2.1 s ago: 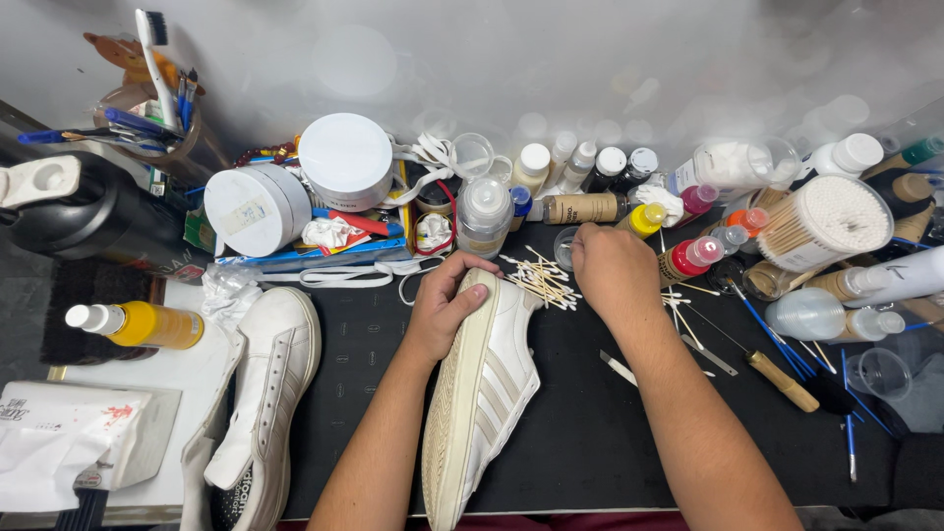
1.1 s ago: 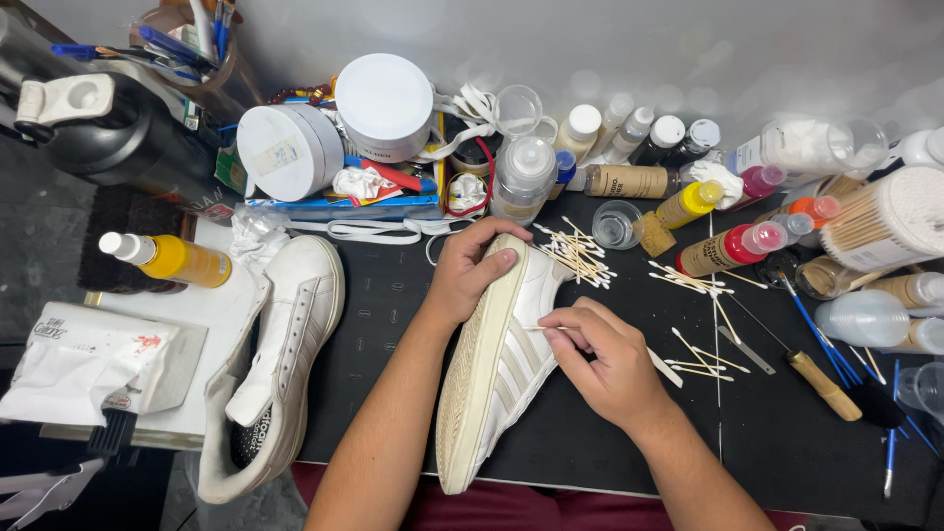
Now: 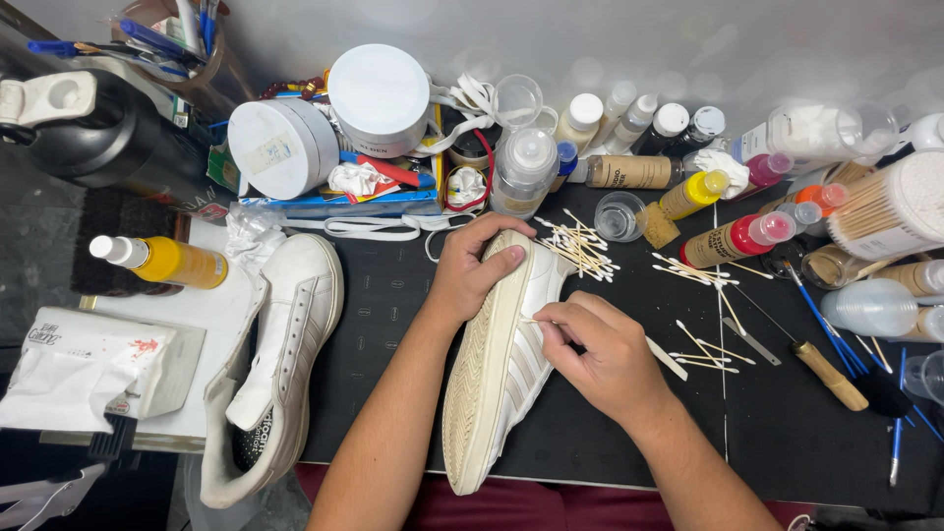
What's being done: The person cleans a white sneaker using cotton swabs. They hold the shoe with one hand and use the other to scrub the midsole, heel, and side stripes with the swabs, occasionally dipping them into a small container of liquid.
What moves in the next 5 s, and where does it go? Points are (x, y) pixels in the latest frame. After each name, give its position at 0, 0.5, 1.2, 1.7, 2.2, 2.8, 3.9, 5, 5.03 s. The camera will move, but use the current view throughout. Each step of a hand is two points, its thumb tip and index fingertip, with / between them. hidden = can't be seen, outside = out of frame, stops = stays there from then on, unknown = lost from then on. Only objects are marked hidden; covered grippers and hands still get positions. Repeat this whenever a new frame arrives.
wooden cotton swab: (552, 322) (552, 323) (551, 322) (548, 331) (547, 332) (553, 321) (539, 357) (549, 361) (555, 360)
right hand: (546, 333)/(541, 318) (547, 334)/(543, 319) (544, 334)/(540, 320) (541, 338)/(539, 325) (541, 337)/(539, 324) (545, 329)/(541, 316) (534, 359)/(531, 349) (547, 363)/(545, 357) (554, 362)/(553, 356)

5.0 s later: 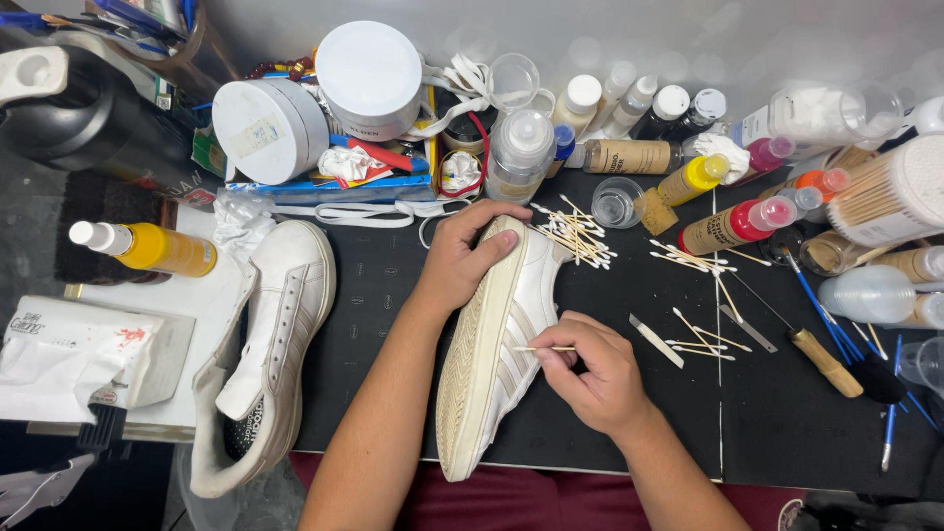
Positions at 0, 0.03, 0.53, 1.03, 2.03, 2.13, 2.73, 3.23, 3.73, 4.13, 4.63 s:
wooden cotton swab: (546, 348) (552, 347) (582, 321) (576, 306) hidden hidden (559, 337) (540, 341) (540, 338) (539, 334) (549, 336)
left hand: (512, 238)/(523, 214) (510, 235)/(521, 210) (496, 313)/(468, 261) unknown
right hand: (544, 351)/(542, 344) (551, 349)/(550, 343) (581, 323)/(578, 322) (580, 309)/(575, 308) (623, 195)/(630, 194) (622, 193)/(629, 193) (553, 339)/(544, 330) (541, 342)/(539, 337) (537, 339)/(528, 331) (535, 339)/(528, 331) (543, 337)/(535, 332)

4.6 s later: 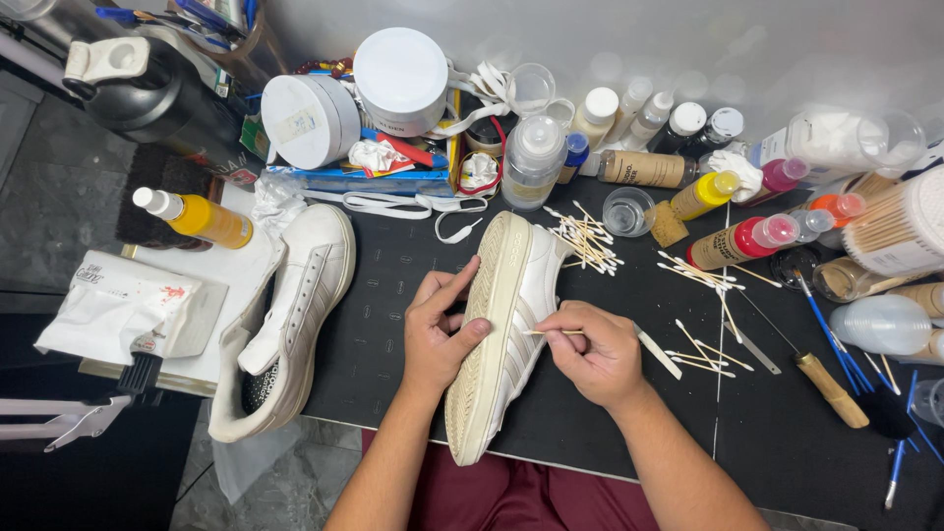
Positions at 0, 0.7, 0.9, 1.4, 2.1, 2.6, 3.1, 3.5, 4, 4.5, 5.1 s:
wooden cotton swab: (555, 332) (654, 281) (664, 247) (642, 211) (562, 333) (555, 335) (556, 333) (552, 334) (551, 336) (636, 271) hidden
right hand: (550, 332)/(541, 326) (653, 290)/(646, 290) (655, 254)/(662, 248) (631, 211)/(639, 205) (559, 340)/(560, 331) (551, 338)/(553, 331) (550, 337)/(555, 332) (548, 337)/(553, 334) (545, 338)/(551, 332) (619, 271)/(624, 265) (719, 338)/(727, 324)

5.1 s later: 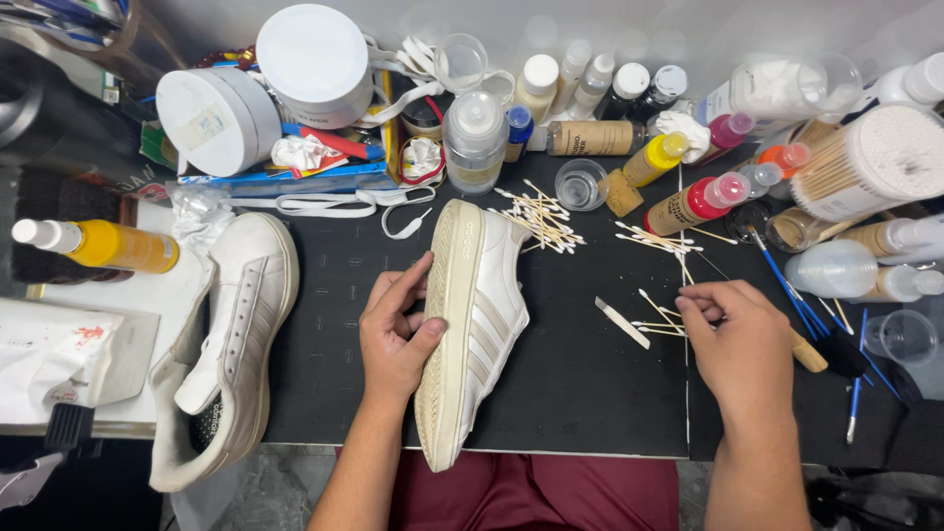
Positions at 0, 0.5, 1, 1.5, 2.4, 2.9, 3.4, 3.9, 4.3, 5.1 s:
wooden cotton swab: (658, 310) (655, 299) (600, 210) (569, 247) (515, 314) (504, 322) (503, 329) (503, 322) (596, 215) (579, 180)
right hand: (678, 301)/(684, 286) (651, 301)/(659, 293) (599, 214)/(605, 207) (578, 185)/(587, 187) (519, 320)/(523, 288) (510, 322)/(523, 297) (490, 339)/(489, 323) (488, 330)/(489, 319) (583, 214)/(583, 214) (567, 180)/(579, 183)

